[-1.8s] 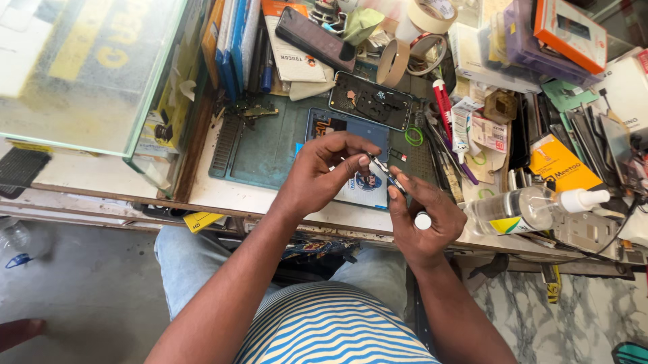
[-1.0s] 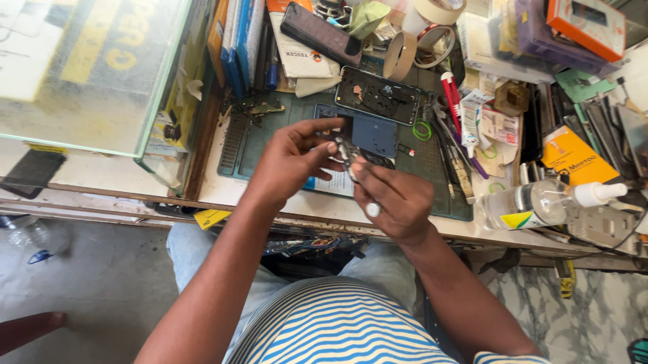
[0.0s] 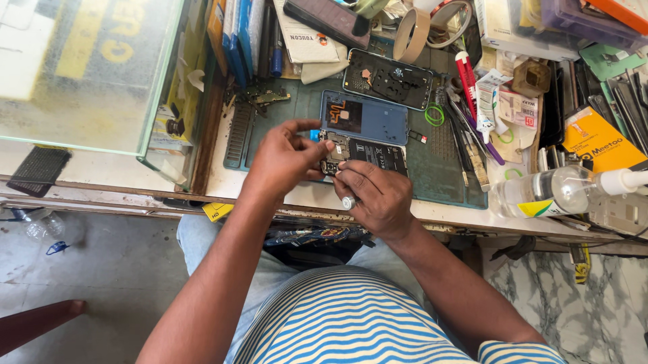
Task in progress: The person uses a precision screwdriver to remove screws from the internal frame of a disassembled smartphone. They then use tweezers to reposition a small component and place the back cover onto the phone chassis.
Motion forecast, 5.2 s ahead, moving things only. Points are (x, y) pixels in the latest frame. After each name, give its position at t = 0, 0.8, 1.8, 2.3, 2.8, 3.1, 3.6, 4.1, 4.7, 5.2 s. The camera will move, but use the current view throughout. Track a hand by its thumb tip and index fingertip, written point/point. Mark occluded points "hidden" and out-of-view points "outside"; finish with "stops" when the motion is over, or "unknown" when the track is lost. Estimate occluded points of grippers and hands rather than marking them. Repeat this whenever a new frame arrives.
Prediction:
silver precision screwdriver: (350, 199) (366, 181) (375, 125) (391, 164) (391, 166) (391, 167) (446, 125) (440, 90) (421, 97) (419, 112)
left hand: (331, 145)/(321, 126) (326, 160)/(309, 117) (326, 162)/(315, 140) (324, 158)/(313, 142) (323, 155)/(311, 139) (329, 153)/(339, 130) (331, 165)/(338, 135) stops
right hand: (336, 180)/(342, 174) (340, 182)/(346, 164) (354, 137)/(352, 121) (366, 178)/(368, 148) (368, 179)/(370, 149) (369, 179)/(371, 149) (434, 136)/(424, 121) (423, 96)/(434, 77) (411, 102)/(436, 77) (409, 119)/(442, 82)

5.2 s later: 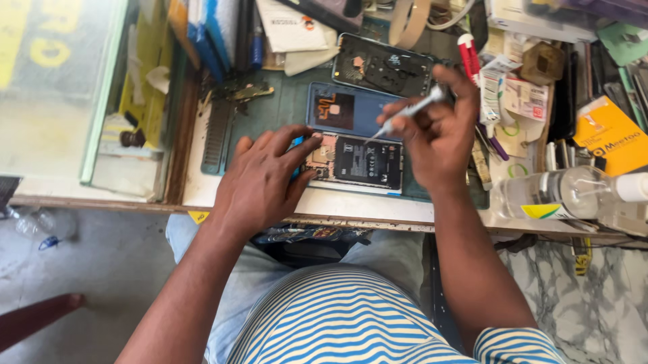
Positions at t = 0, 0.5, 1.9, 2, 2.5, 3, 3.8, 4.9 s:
silver precision screwdriver: (409, 111) (366, 160) (359, 162) (358, 162) (355, 163) (345, 160) stops
open smartphone chassis with black battery: (355, 162) (348, 161) stops
right hand: (397, 119)/(436, 76) (355, 173)/(377, 131) (348, 172)/(366, 134) (347, 175)/(365, 137) (344, 174)/(359, 138) (335, 170)/(340, 129) (331, 170)/(337, 131) (339, 173)/(347, 124)

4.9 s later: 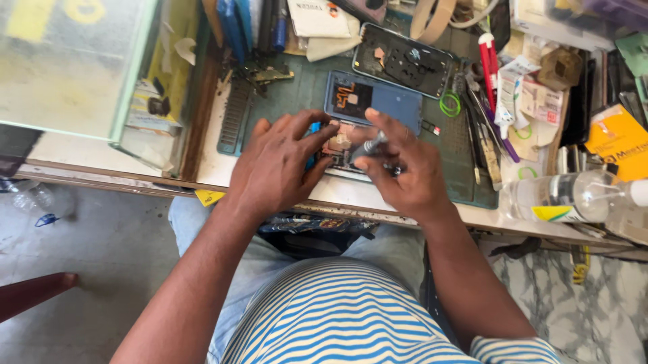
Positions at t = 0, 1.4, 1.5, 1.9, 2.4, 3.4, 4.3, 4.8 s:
silver precision screwdriver: (368, 148) (455, 87) (449, 89) (444, 93) (442, 93) (438, 103) (388, 118) (381, 124)
right hand: (359, 162)/(374, 111) (430, 91)/(482, 49) (422, 95)/(470, 53) (419, 99)/(462, 60) (418, 99)/(464, 57) (409, 110)/(463, 72) (364, 131)/(401, 79) (357, 138)/(391, 86)

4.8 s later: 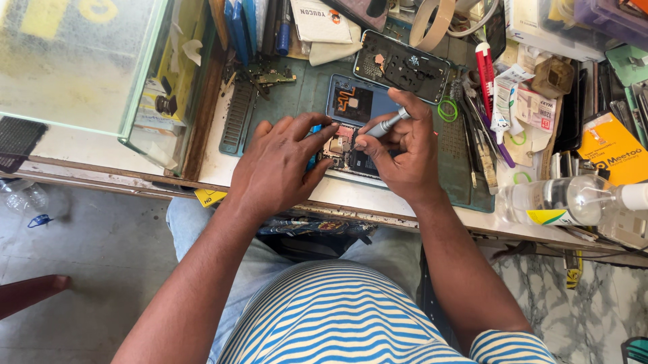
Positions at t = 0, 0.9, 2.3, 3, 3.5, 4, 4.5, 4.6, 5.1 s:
silver precision screwdriver: (383, 127) (383, 126) (378, 125) (379, 130) (374, 130) (381, 131) (465, 102) (452, 101) (449, 102)
open smartphone chassis with black battery: (364, 153) (365, 152) (363, 153) (367, 154) (368, 155) (369, 153) (380, 151) stops
right hand: (359, 141)/(393, 91) (361, 139)/(394, 89) (362, 140)/(376, 97) (356, 141)/(372, 98) (358, 149)/(376, 98) (367, 143)/(394, 99) (445, 107)/(494, 71) (432, 108)/(477, 71) (428, 106)/(472, 70)

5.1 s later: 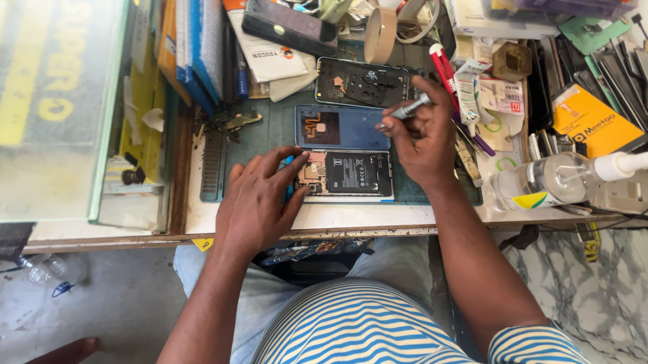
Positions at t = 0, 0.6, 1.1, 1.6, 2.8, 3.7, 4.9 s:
silver precision screwdriver: (404, 111) (333, 140) (334, 135) (324, 143) (338, 116) (321, 124) (299, 128)
open smartphone chassis with black battery: (345, 174) (334, 179) stops
left hand: (302, 191)/(304, 153) (297, 187)/(295, 164) (287, 178)/(283, 172) (276, 170)/(279, 176) (302, 191)/(292, 163) (298, 184)/(293, 164) (300, 185)/(293, 166)
right hand: (387, 119)/(416, 78) (321, 152)/(343, 103) (321, 148)/(346, 96) (310, 159)/(338, 107) (325, 127)/(350, 83) (312, 135)/(322, 94) (295, 143)/(286, 100)

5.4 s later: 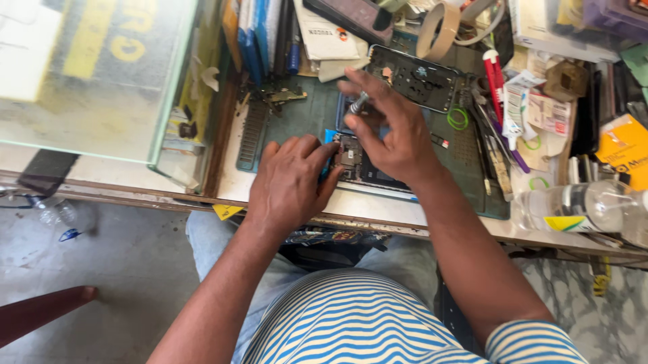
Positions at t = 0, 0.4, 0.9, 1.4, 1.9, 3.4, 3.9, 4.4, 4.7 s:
silver precision screwdriver: (356, 105) (358, 109) (358, 104) (356, 108) (356, 109) (435, 114) (425, 109) (358, 137) (356, 135)
open smartphone chassis with black battery: (374, 164) (375, 162) (375, 163) (376, 164) (379, 165) (387, 165) (383, 166) (371, 169) (368, 168)
left hand: (340, 168)/(335, 148) (339, 169)/(335, 147) (339, 169)/(335, 147) (341, 169)/(336, 146) (341, 168)/(336, 149) (341, 166)/(338, 132) (329, 161)/(332, 136) (316, 162)/(333, 149) (319, 163)/(332, 151)
right hand: (344, 119)/(349, 73) (340, 125)/(347, 78) (350, 122)/(354, 75) (344, 122)/(349, 74) (348, 123)/(354, 71) (420, 122)/(450, 77) (404, 117)/(449, 63) (343, 151)/(360, 95) (339, 152)/(357, 96)

